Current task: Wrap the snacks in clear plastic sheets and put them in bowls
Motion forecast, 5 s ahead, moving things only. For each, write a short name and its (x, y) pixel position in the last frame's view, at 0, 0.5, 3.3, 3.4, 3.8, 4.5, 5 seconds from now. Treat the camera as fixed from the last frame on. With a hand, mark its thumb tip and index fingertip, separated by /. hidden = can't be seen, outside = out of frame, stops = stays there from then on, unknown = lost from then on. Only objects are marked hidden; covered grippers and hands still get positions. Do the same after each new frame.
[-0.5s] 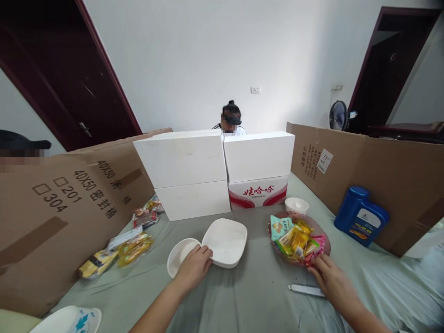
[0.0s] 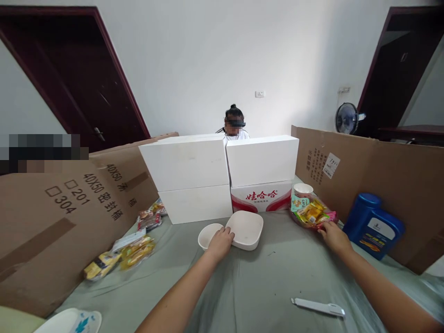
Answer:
red and dark snack packet: (149, 222) (149, 222) (174, 227) (188, 233) (249, 320) (248, 295) (249, 295)
clear plastic sheet: (149, 222) (149, 222) (174, 227) (188, 233) (250, 328) (248, 295) (251, 295)
left hand: (228, 239)/(232, 241) (233, 252)/(242, 242) (175, 238)/(171, 226) (188, 245)/(186, 230) (249, 310)/(253, 306) (243, 320)/(246, 304) (230, 292)/(232, 293)
right hand: (321, 229)/(321, 229) (305, 237)/(302, 224) unknown

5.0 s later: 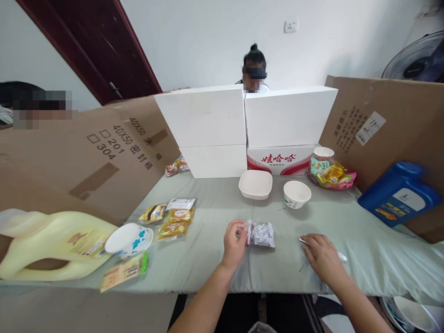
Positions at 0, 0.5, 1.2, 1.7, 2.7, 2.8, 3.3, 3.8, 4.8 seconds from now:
red and dark snack packet: (260, 234) (256, 238) (259, 241) (261, 244) (244, 184) (248, 180) (252, 182) stops
clear plastic sheet: (261, 234) (242, 239) (249, 247) (257, 250) (239, 255) (240, 254) (242, 251) (255, 265) (256, 250)
left hand: (244, 230)/(246, 231) (223, 237)/(223, 238) (260, 275)/(261, 277) (253, 254)/(259, 240) (240, 180)/(243, 188) (243, 174)/(245, 181) (263, 262)/(266, 258) (259, 256)/(262, 238) (243, 259)/(248, 255)
right hand: (304, 244)/(301, 238) (265, 243)/(259, 241) (276, 249)/(268, 244) (272, 254)/(268, 233) (273, 253)/(264, 237) (274, 254)/(265, 237) (279, 255)/(267, 247) (276, 260)/(266, 259) (276, 286)/(265, 261)

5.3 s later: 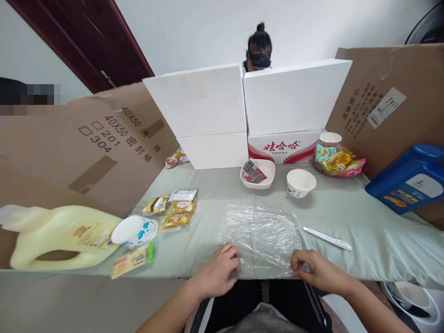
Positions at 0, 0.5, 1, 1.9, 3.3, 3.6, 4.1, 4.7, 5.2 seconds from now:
clear plastic sheet: (260, 240) (257, 238) (252, 236) (257, 236) (261, 238) (261, 234) (258, 230) stops
left hand: (238, 284)/(240, 274) (227, 227)/(228, 226) (222, 223)/(223, 217) (249, 244)/(245, 221) (223, 254)/(228, 255) (222, 239)/(225, 240) (227, 223)/(228, 223) (264, 247)/(263, 225) (261, 249)/(259, 224)
right hand: (299, 273)/(296, 273) (287, 220)/(284, 218) (282, 220)/(280, 214) (266, 237)/(268, 217) (294, 258)/(292, 253) (296, 248)/(293, 250) (288, 225)/(287, 224) (291, 225)/(289, 220) (259, 250)/(260, 225)

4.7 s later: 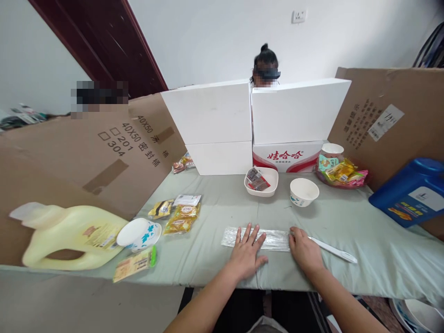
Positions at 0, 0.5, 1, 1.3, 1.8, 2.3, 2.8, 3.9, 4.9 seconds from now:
clear plastic sheet: (262, 240) (262, 238) (267, 247) (278, 262) (272, 245) (271, 246) (272, 247) (271, 243) (267, 234)
left hand: (267, 256)/(267, 233) (264, 257)/(263, 231) (240, 244)/(238, 230) (260, 248)/(261, 237) (270, 263)/(274, 244) (267, 258)/(274, 245) (267, 245)/(268, 245) (268, 250)/(273, 239) (266, 244)/(269, 241)
right hand: (294, 235)/(293, 230) (262, 259)/(263, 233) (294, 281)/(295, 254) (317, 300)/(305, 293) (283, 256)/(279, 260) (268, 225)/(268, 226) (272, 224)/(272, 224) (280, 262)/(276, 262) (273, 227)/(273, 228)

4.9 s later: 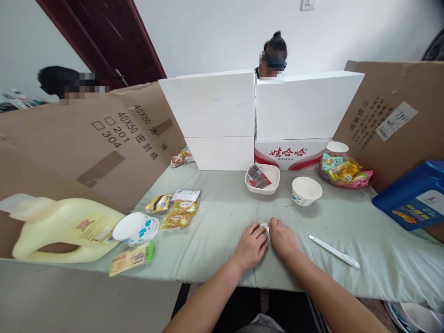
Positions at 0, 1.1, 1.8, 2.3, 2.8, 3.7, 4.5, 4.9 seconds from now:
yellow snack packet: (185, 207) (185, 207) (185, 207) (185, 207) (209, 218) (268, 246) (268, 245) (263, 245)
clear plastic sheet: (185, 207) (185, 207) (185, 207) (185, 207) (210, 217) (269, 240) (268, 239) (259, 243)
left hand: (265, 243)/(269, 240) (252, 233)/(255, 231) (255, 235)/(258, 235) (227, 222)/(229, 215) unknown
right hand: (273, 225)/(273, 226) (267, 245)/(262, 237) (298, 184)/(299, 181) (304, 192)/(305, 193) (320, 255)/(317, 245) (287, 256)/(275, 248) (303, 245)/(299, 234) (283, 243)/(279, 229)

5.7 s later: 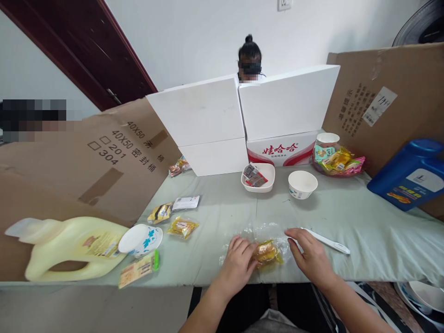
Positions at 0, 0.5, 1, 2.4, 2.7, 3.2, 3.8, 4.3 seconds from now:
yellow snack packet: (266, 253) (262, 264) (255, 251) (265, 178) stops
clear plastic sheet: (262, 244) (261, 254) (261, 256) (259, 241) (265, 261) (261, 257) (257, 248) (262, 250)
left hand: (257, 258)/(261, 246) (264, 308)/(271, 295) (251, 258)/(254, 240) (260, 180)/(252, 171) (274, 233)/(275, 223) (252, 241)/(258, 236) (233, 243)/(233, 230) (230, 275)/(227, 275)
right hand: (291, 242)/(283, 236) (286, 239)/(281, 232) (279, 251)/(271, 234) (280, 251)/(271, 234) (280, 250)/(272, 233) (264, 245)/(259, 237) (274, 240)/(272, 225) (306, 283)/(300, 282)

